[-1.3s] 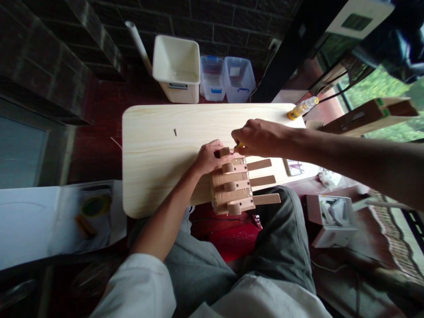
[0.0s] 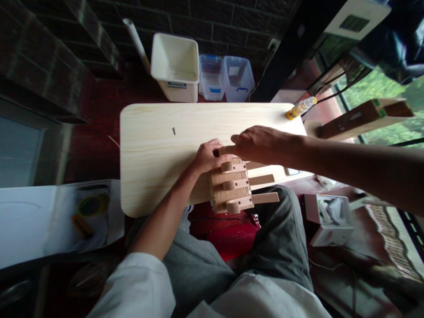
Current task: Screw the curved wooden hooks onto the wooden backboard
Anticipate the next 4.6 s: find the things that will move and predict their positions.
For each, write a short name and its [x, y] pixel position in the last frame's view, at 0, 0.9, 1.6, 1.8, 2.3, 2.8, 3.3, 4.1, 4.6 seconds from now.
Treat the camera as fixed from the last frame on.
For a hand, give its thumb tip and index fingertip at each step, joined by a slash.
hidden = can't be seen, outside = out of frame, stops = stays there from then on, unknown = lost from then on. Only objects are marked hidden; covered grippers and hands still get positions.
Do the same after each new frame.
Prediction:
right hand: [241, 154]/[233, 152] [240, 150]/[236, 149] [238, 151]/[235, 147] [238, 151]/[239, 141] [239, 151]/[236, 147] [239, 147]/[236, 148] [240, 150]/[236, 147] [239, 152]/[236, 144] [241, 149]/[243, 144]

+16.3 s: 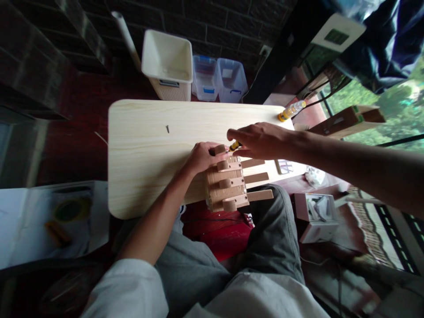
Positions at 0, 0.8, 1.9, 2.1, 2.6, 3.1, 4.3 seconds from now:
right hand: [237, 150]/[232, 141] [240, 148]/[237, 149] [236, 148]/[235, 147] [236, 150]/[234, 145] stops

